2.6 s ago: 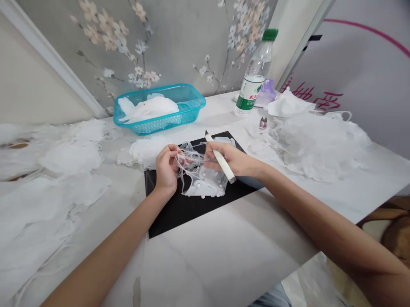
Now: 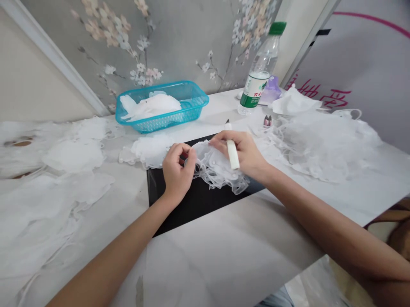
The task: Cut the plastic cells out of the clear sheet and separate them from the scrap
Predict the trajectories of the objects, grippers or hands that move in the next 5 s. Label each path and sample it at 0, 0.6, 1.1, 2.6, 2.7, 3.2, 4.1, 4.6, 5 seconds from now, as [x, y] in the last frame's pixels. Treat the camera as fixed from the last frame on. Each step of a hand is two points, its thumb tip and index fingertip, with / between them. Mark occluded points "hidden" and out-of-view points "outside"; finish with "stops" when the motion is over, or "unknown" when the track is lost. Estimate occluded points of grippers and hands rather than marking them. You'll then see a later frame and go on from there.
white craft knife: [232, 148] [225, 147] [227, 149] [235, 159] [245, 152] [226, 152] [241, 155] [235, 158] [231, 161]
clear plastic cell sheet: [217, 166] [218, 167] [218, 168] [212, 163] [211, 163] [208, 163] [210, 168] stops
left hand: [192, 150]/[192, 158] [204, 152]/[206, 150] [205, 153]/[207, 151] [199, 148]/[196, 145] [200, 150]/[193, 145] [176, 139]/[191, 141] [202, 152]/[191, 141] [196, 146]/[201, 148] [205, 155]/[203, 145]
right hand: [212, 142]/[210, 149] [210, 145]/[210, 147] [215, 142]/[213, 147] [218, 156]/[208, 134] [232, 143]/[220, 117] [210, 144]/[209, 142] [225, 140]/[214, 133] [215, 137]/[207, 141] [216, 140]/[209, 143]

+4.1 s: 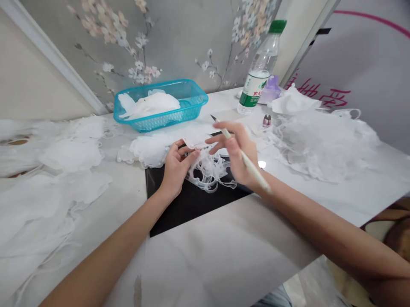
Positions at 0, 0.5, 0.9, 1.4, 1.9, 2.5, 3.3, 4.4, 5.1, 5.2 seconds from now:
white craft knife: [240, 154] [235, 158] [230, 161] [244, 144] [246, 131] [248, 136] [234, 138] [243, 151] [239, 161] [241, 159]
clear plastic cell sheet: [209, 167] [210, 168] [210, 169] [210, 168] [211, 170] [211, 170] [211, 175] stops
left hand: [202, 152]/[190, 140] [195, 145]/[201, 147] [204, 155]/[203, 144] [206, 158]/[202, 139] [209, 161]/[202, 140] [208, 162]/[202, 138] [208, 165]/[200, 131] [208, 163]/[206, 159] [206, 160]/[203, 162] [204, 160]/[201, 164]
right hand: [225, 140]/[213, 132] [215, 136]/[206, 140] [215, 139]/[208, 142] [210, 138]/[211, 138] [209, 142]/[214, 152] [209, 148]/[212, 156] [206, 151]/[210, 161] [214, 140]/[228, 137] [208, 153]/[223, 146] [209, 148]/[224, 144]

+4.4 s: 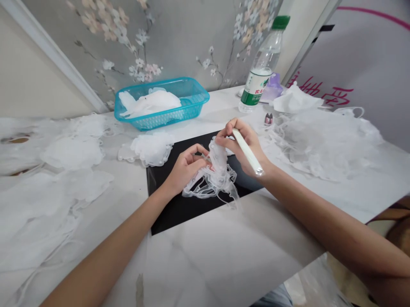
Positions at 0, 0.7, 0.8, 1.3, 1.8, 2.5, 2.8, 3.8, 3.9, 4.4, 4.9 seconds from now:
white craft knife: [245, 149] [241, 159] [242, 157] [270, 132] [257, 143] [245, 149] [249, 153] [252, 148] [252, 147] [276, 127] [266, 130]
clear plastic cell sheet: [214, 174] [213, 175] [213, 175] [223, 166] [222, 167] [220, 168] [218, 168] [218, 167] [218, 167] [225, 164] [225, 166]
left hand: [210, 161]/[207, 157] [207, 158]/[204, 161] [206, 158]/[202, 162] [200, 166]/[193, 171] [207, 173]/[203, 178] [213, 157]/[208, 171] [210, 157]/[201, 171] [207, 152]/[197, 167] [203, 152]/[193, 168] [207, 174]/[192, 176] [222, 181]/[216, 191]
right hand: [215, 137]/[229, 135] [210, 151]/[224, 144] [211, 146]/[226, 142] [245, 115]/[259, 117] [237, 116]/[248, 121] [210, 141]/[231, 134] [214, 138]/[235, 134] [218, 134]/[236, 132] [223, 130]/[241, 129] [245, 117]/[262, 120] [240, 118]/[258, 120]

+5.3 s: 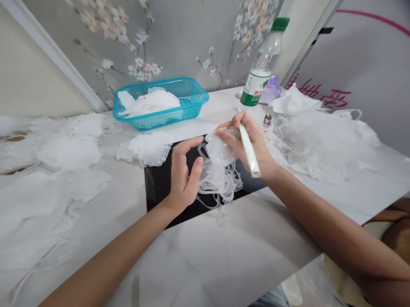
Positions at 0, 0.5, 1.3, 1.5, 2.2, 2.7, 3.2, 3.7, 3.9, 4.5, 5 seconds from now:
white craft knife: [248, 148] [231, 147] [270, 132] [278, 130] [261, 139] [245, 148] [242, 158] [236, 162] [235, 164] [230, 165] [234, 170]
left hand: [201, 159]/[201, 142] [213, 156]/[216, 154] [207, 154]/[206, 144] [203, 152]/[200, 145] [204, 152]/[202, 146] [205, 157]/[207, 147] [203, 158]/[208, 148] [200, 161]/[207, 150] [199, 162]/[207, 150] [204, 163]/[210, 153] [205, 162]/[206, 147]
right hand: [219, 130]/[237, 128] [216, 134]/[232, 130] [223, 124]/[230, 126] [227, 121]/[232, 128] [213, 143]/[214, 146] [207, 152]/[206, 154] [208, 155]/[206, 160] [204, 157]/[202, 161] [204, 158]/[201, 161] [204, 160]/[201, 164] [205, 161]/[204, 165]

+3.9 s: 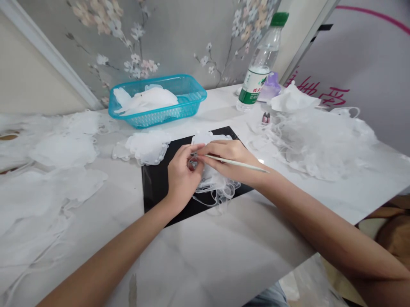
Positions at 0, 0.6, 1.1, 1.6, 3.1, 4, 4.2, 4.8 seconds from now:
white craft knife: [233, 163] [228, 164] [232, 169] [232, 150] [249, 148] [249, 145] [252, 144] [242, 133]
left hand: [197, 160]/[205, 148] [202, 161]/[208, 152] [203, 161]/[204, 145] [205, 157]/[203, 141] [203, 155]/[193, 159] [203, 151]/[204, 158] [186, 147]/[189, 154] [170, 149]/[173, 155]
right hand: [202, 157]/[198, 160] [202, 158]/[199, 163] [203, 160]/[201, 164] [211, 132]/[215, 131] [212, 135]/[236, 137] [212, 138]/[232, 135] [212, 141]/[233, 136] [227, 132]/[240, 127]

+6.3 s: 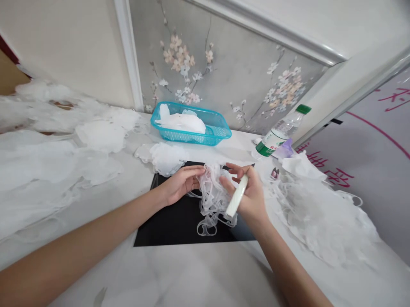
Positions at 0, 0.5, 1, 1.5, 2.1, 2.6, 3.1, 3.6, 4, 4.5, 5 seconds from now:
white craft knife: [238, 195] [240, 201] [251, 193] [239, 197] [239, 198] [257, 193] [275, 187] [281, 194] [277, 200] [272, 201] [262, 197]
translucent plastic cell: hidden hidden hidden hidden hidden hidden [264, 166] [259, 162] [233, 172] [229, 174] [235, 174]
left hand: [206, 171]/[208, 171] [214, 180]/[210, 170] [203, 171]/[207, 171] [215, 176]/[211, 184] [214, 188]/[210, 191] [206, 192]/[192, 200] [207, 188]/[206, 181] [196, 162]/[187, 173] [212, 176]/[214, 169] [215, 182]/[213, 188] [213, 189]/[211, 196]
right hand: [220, 179]/[237, 180] [222, 176]/[239, 183] [230, 173]/[247, 180] [227, 174]/[231, 174] [233, 172]/[230, 175] unknown

